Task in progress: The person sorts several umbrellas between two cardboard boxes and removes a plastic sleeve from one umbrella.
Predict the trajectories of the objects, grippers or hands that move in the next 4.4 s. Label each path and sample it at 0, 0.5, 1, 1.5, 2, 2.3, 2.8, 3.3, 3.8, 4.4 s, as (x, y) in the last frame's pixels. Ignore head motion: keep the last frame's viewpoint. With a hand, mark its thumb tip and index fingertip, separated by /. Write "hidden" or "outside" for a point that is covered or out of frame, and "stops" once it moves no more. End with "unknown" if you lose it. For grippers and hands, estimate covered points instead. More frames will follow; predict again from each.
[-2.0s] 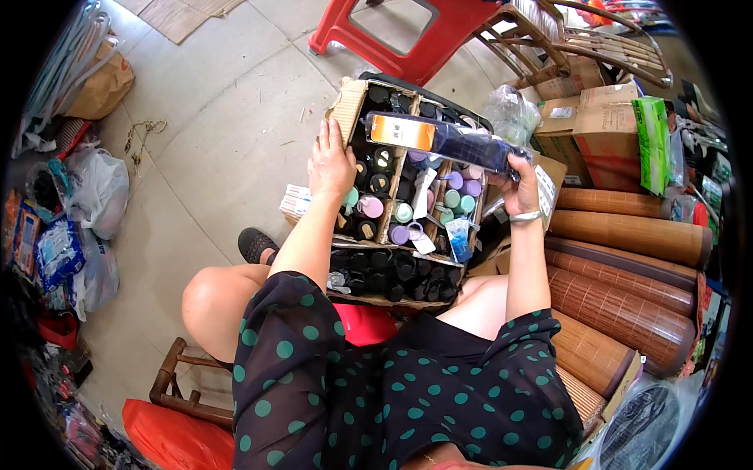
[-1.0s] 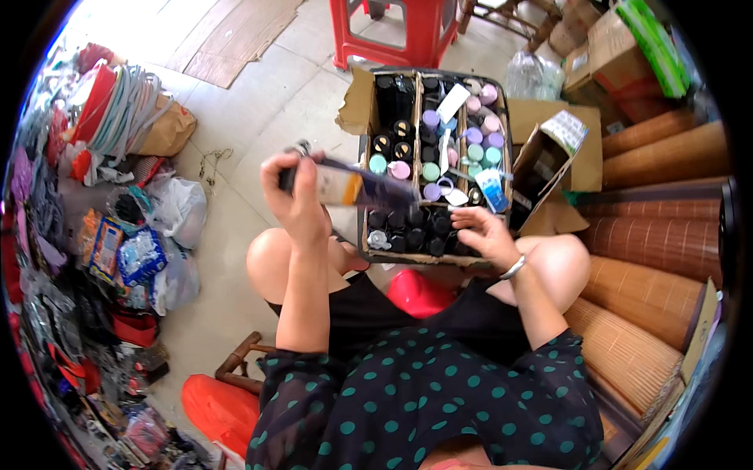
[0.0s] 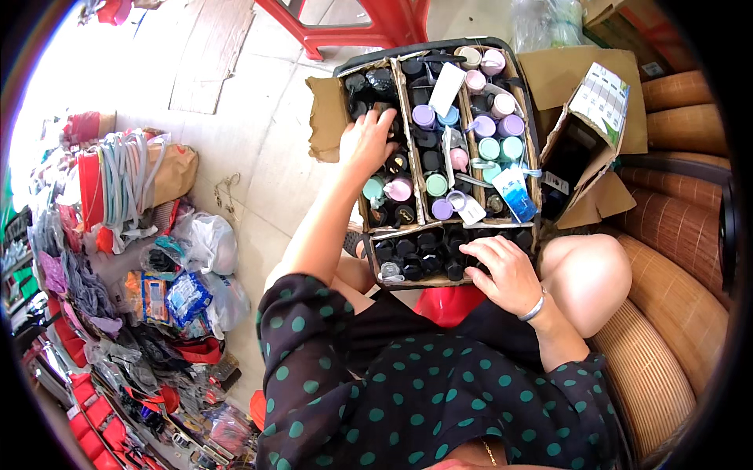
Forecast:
black folding umbrella: (380, 115) (330, 131) (329, 177) (433, 256) (432, 266) (432, 272) (430, 273) (419, 290) (449, 278) (450, 269)
clear plastic sleeve: (380, 115) (334, 132) (333, 180) (437, 258) (436, 269) (435, 274) (440, 269) (519, 209) (505, 226) (450, 225)
dark fabric umbrella cover with orange tag: hidden (334, 132) (333, 180) (437, 258) (436, 269) (435, 274) (440, 269) (519, 209) (505, 226) (450, 225)
left hand: (392, 140)/(394, 115) (281, 147)/(269, 131) (266, 231)/(247, 208) (373, 306)/(360, 306) (368, 311)/(349, 292) (383, 317)/(356, 304) (370, 328)/(344, 321) (348, 339)/(327, 329) (390, 328)/(372, 321) (408, 320)/(399, 278)
right hand: (472, 272)/(468, 249) (473, 273)/(470, 253) (456, 263)/(451, 244) (475, 237)/(451, 219) (481, 258)/(463, 220) (509, 227)/(473, 215) (519, 201)/(521, 207) (589, 177)/(569, 166) (506, 216)/(483, 214) (442, 288)/(430, 266)

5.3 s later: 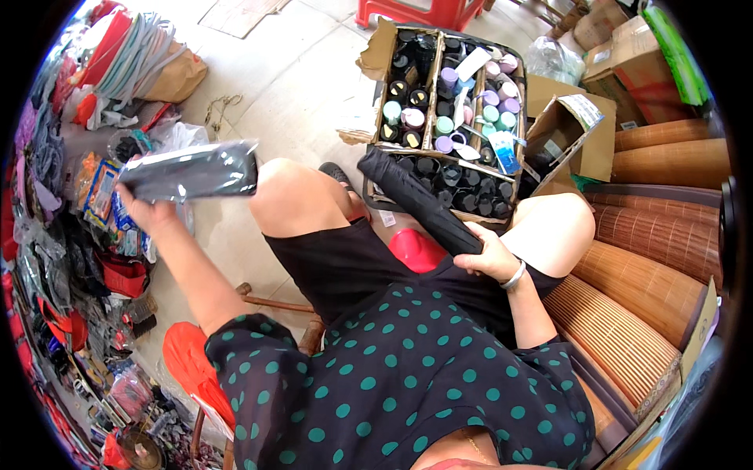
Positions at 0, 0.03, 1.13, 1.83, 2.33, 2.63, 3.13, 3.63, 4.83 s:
black folding umbrella: (424, 204) (425, 199) (448, 181) (448, 181) (448, 181) (442, 177) (470, 190) (444, 238) (429, 245)
clear plastic sleeve: (189, 172) (187, 178) (256, 195) (373, 301) (355, 292) (347, 286) (364, 213) (395, 236) (385, 232)
dark fabric umbrella cover with orange tag: (189, 174) (187, 180) (374, 197) (399, 193) (370, 202) (344, 201) (304, 118) (370, 133) (368, 139)
left hand: (117, 184)/(132, 159) (120, 187)/(136, 161) (168, 202)/(180, 186) (418, 263)/(395, 199) (345, 236)/(343, 211) (314, 223)/(306, 211) (295, 151)/(284, 152) (378, 167)/(374, 167) (368, 190)/(369, 186)
right hand: (455, 262)/(451, 233) (456, 256)/(453, 228) (438, 206)/(429, 194) (414, 250)/(414, 242) (391, 254)/(384, 242) (429, 211)/(433, 180) (464, 203)/(463, 170) (423, 234)/(427, 182) (418, 227)/(404, 197)

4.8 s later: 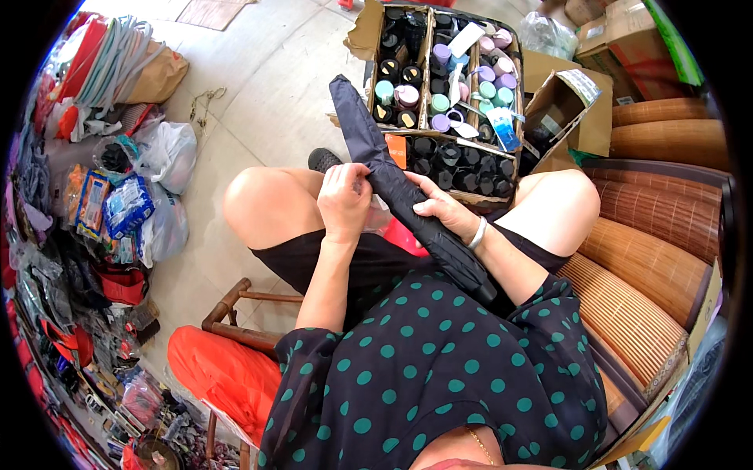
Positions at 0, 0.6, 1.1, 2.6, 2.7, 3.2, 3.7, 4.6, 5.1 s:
black folding umbrella: (429, 229) (438, 236) (425, 235) (406, 201) (405, 203) (400, 194) (398, 187) (396, 158) (396, 159)
clear plastic sleeve: (382, 219) (383, 228) (382, 224) (393, 246) (392, 249) (391, 239) (394, 241) (415, 254) (415, 251)
dark fabric umbrella cover with orange tag: (358, 123) (361, 128) (359, 132) (327, 125) (326, 128) (317, 132) (327, 127) (380, 134) (394, 144)
left hand: (362, 176)/(362, 172) (367, 187)/(366, 182) (368, 190)/(370, 184) (351, 167)/(361, 165) (347, 171)/(354, 172) (363, 174)/(359, 170) (365, 176)/(364, 174) (405, 201)/(405, 196) (394, 194)/(392, 192)
right hand: (418, 211)/(399, 181) (412, 218)/(401, 172) (411, 206)/(397, 175) (433, 253)/(438, 203) (431, 254)/(435, 205) (428, 243)/(433, 201) (420, 233)/(426, 194) (436, 175)/(433, 172) (417, 195)/(420, 178)

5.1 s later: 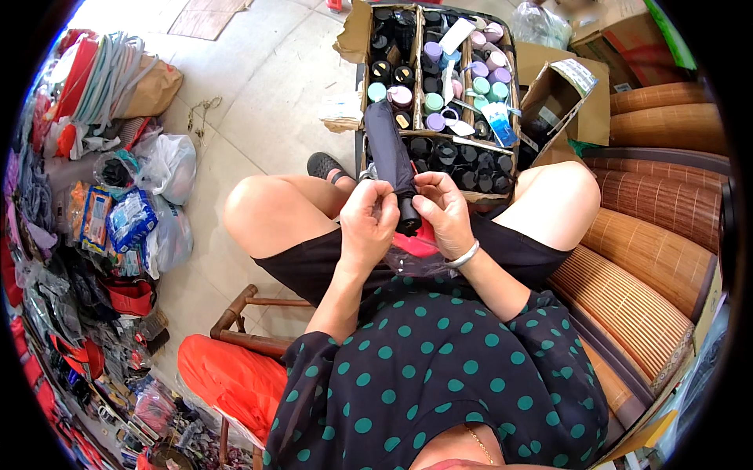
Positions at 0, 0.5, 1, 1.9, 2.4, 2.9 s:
black folding umbrella: (392, 162) (384, 156) (368, 144) (402, 170) (458, 208) (417, 233)
clear plastic sleeve: (414, 254) (405, 242) (396, 241) (396, 255) (266, 177) (267, 180)
dark fabric umbrella cover with orange tag: (388, 147) (384, 141) (373, 132) (399, 161) (455, 202) (412, 227)
left hand: (391, 197)/(389, 196) (371, 164)/(372, 165) (331, 149)/(337, 147) (321, 175)/(327, 158) (159, 149)/(170, 136) (151, 156)/(159, 139)
right hand: (414, 197)/(417, 179) (406, 191)/(407, 183) (380, 173)/(379, 169) (406, 156)/(392, 167) (478, 265)/(455, 208) (443, 285)/(420, 233)

